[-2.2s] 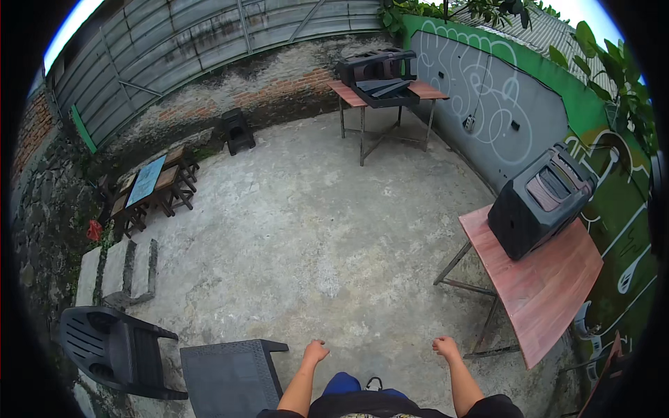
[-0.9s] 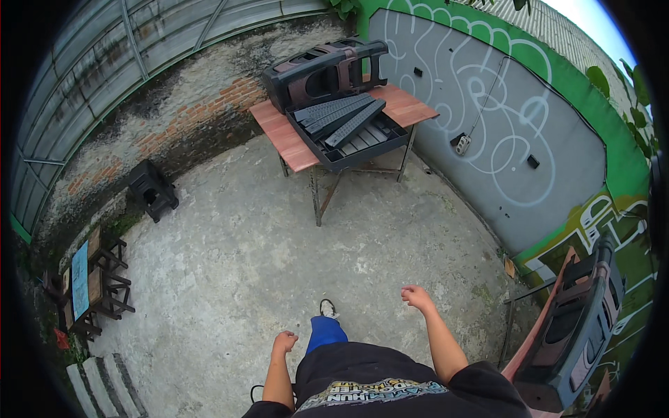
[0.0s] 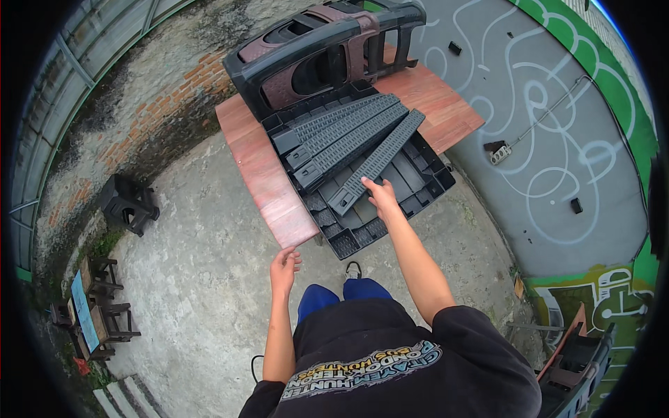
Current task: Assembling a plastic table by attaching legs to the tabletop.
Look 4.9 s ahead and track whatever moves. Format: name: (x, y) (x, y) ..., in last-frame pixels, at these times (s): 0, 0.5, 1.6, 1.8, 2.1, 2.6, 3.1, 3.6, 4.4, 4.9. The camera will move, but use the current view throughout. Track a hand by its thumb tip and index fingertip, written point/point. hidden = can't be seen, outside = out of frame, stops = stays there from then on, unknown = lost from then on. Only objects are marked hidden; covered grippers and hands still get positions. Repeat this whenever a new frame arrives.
dark gray woven plastic table leg: (378, 160) (397, 155) (244, 218) (265, 237) (277, 268) (292, 277) (295, 281) (294, 285) (301, 284) (322, 268)
left hand: (292, 257)/(294, 249) (284, 234)/(287, 229) (301, 249)/(284, 221) (322, 255)/(300, 232) (337, 267)/(304, 244) (354, 259)/(324, 230) (353, 262)/(320, 232) (352, 263)/(322, 233) (342, 268)/(295, 250) (349, 283)/(294, 272)
right hand: (364, 179)/(380, 180) (377, 177)/(375, 172) (394, 197)/(391, 185) (377, 232)/(364, 211) (363, 251)/(345, 224) (357, 258)/(339, 231) (358, 255)/(341, 230) (358, 256)/(342, 231) (349, 235)/(341, 234) (352, 207)/(342, 211)

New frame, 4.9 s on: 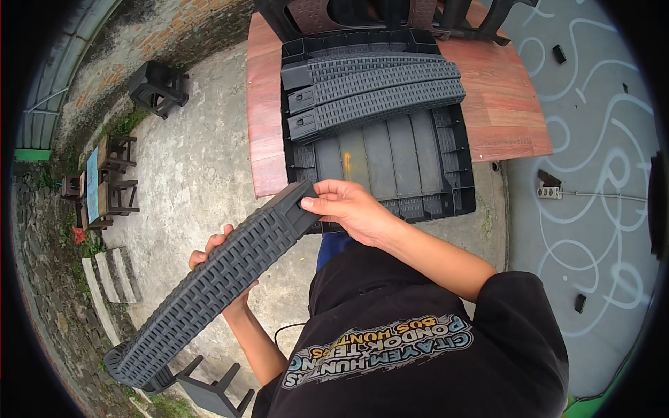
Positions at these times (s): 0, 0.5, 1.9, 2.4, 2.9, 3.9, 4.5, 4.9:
dark gray woven plastic table leg: (217, 277) (271, 207) (312, 209) (313, 204) (314, 205) (241, 232) (222, 309) (232, 308)
left hand: (263, 285)/(209, 255) (311, 279)/(301, 244) (242, 299)/(219, 282) (231, 293)/(222, 270) (237, 295)/(229, 273) (174, 361)/(151, 320) (168, 354)/(176, 348) (150, 355)/(180, 348)
right hand: (306, 202)/(301, 195) (284, 198)/(291, 185) (258, 314)/(255, 296) (248, 288)/(240, 277) (259, 285)/(245, 267) (322, 102)/(314, 108) (297, 267)/(270, 235) (296, 266)/(273, 243)

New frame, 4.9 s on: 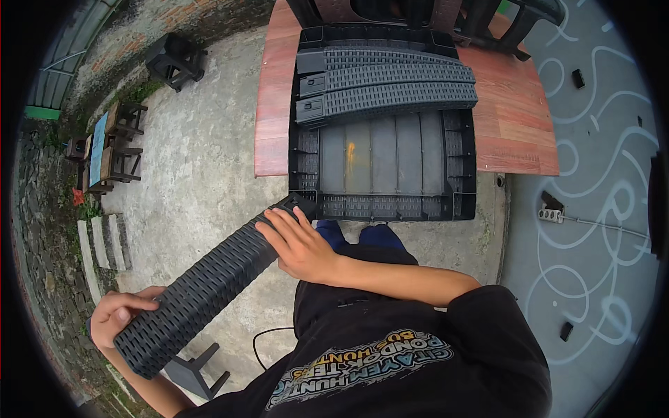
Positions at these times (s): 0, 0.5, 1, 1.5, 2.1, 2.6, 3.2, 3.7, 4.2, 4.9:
dark gray woven plastic table leg: (214, 282) (207, 272) (198, 254) (220, 259) (238, 244) (241, 225) (253, 214) stops
dark gray woven plastic table leg: (387, 99) (387, 99) (387, 99) (387, 99) (387, 99) (388, 99) (446, 115) (551, 236) (574, 229) (546, 230)
left hand: (121, 311)/(153, 311) (130, 370)/(95, 274) (74, 310)/(76, 252) (158, 327)/(110, 234) (205, 280)/(141, 225) (214, 292)/(125, 208) (224, 273)/(138, 327) (514, 237)/(542, 212) (516, 241)/(524, 204) (509, 242)/(503, 195)
right hand: (284, 249)/(263, 221) (289, 248)/(272, 205) (290, 237)/(268, 196) (302, 234)/(283, 197) (309, 227)/(289, 189) (394, 115)/(379, 86) (460, 142)/(451, 93) (568, 257)/(552, 211) unknown

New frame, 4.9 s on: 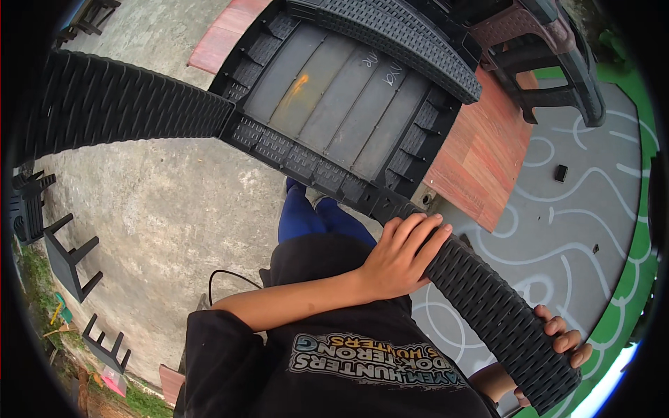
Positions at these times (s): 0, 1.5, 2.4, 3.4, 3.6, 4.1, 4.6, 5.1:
dark gray woven plastic table leg: (476, 293) (475, 287) (483, 266) (488, 273) (499, 267) (547, 286) (606, 121) hidden
left hand: (421, 273)/(445, 227) (425, 267)/(433, 220) (377, 217)/(367, 193) (374, 216)/(367, 195) (372, 214)/(368, 203) (420, 259)/(441, 199) (472, 114)/(479, 55) outside
right hand: (500, 400)/(569, 361) (489, 409)/(584, 346) (536, 402)/(617, 319) (532, 388)/(604, 333) (536, 371)/(608, 318) unknown

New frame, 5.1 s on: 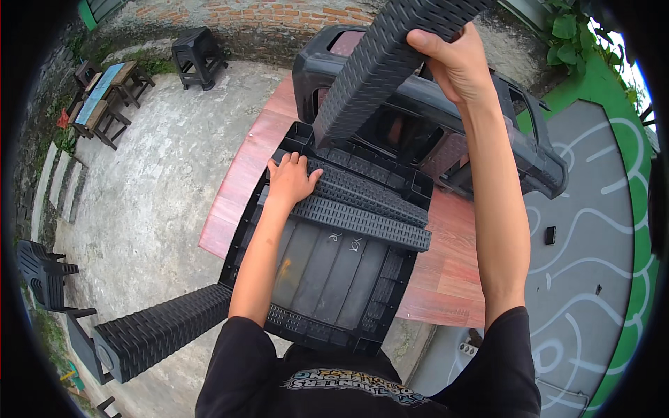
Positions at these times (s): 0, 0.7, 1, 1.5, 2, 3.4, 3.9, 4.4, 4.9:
dark gray woven plastic table leg: (382, 61) (277, 61) (269, 57) (273, 62) (266, 65) (285, 83) stops
dark gray woven plastic table leg: (355, 220) (355, 220) (355, 220) (355, 220) (355, 220) (351, 226) (445, 284) (481, 339) (447, 376)
left hand: (319, 175)/(303, 159) (301, 124)/(282, 113) (294, 121)/(276, 111) (301, 121)/(279, 113) (297, 126)/(273, 117) (261, 199)/(256, 190) (324, 237)/(319, 215) (369, 296)/(369, 271) (360, 362)/(354, 341)
right hand: (412, 36)/(412, 5) (265, 46)/(277, 19) (259, 43)/(269, 21) (263, 48)/(272, 26) (255, 54)/(266, 33) (381, 251)/(384, 221) (480, 297)/(487, 274) (525, 350)/(539, 328) (487, 396)/(475, 383)

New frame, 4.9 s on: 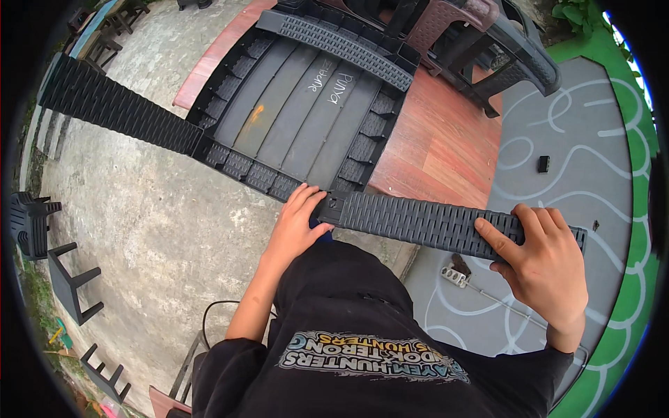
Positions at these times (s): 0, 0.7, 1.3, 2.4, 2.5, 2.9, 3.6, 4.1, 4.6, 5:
dark gray woven plastic table leg: (444, 225) (437, 219) (419, 203) (526, 139) (537, 83) (499, 10) (460, 8) (450, 17) stops
dark gray woven plastic table leg: (338, 44) (338, 44) (338, 44) (338, 44) (338, 44) (338, 44) (338, 44) (338, 44) (340, 44) (462, 84)
left hand: (329, 227)/(324, 193) (327, 223)/(325, 205) (328, 224)/(327, 207) (398, 156)/(404, 102) (404, 106)/(408, 56) (421, 51)/(422, 25) (409, 60)/(407, 42) (405, 58)/(398, 44) (348, 69)/(367, 45) (467, 126)/(505, 80)
right hand: (503, 265)/(488, 226) (474, 267)/(443, 209) (440, 246)/(408, 178) (606, 198)/(608, 65) unknown

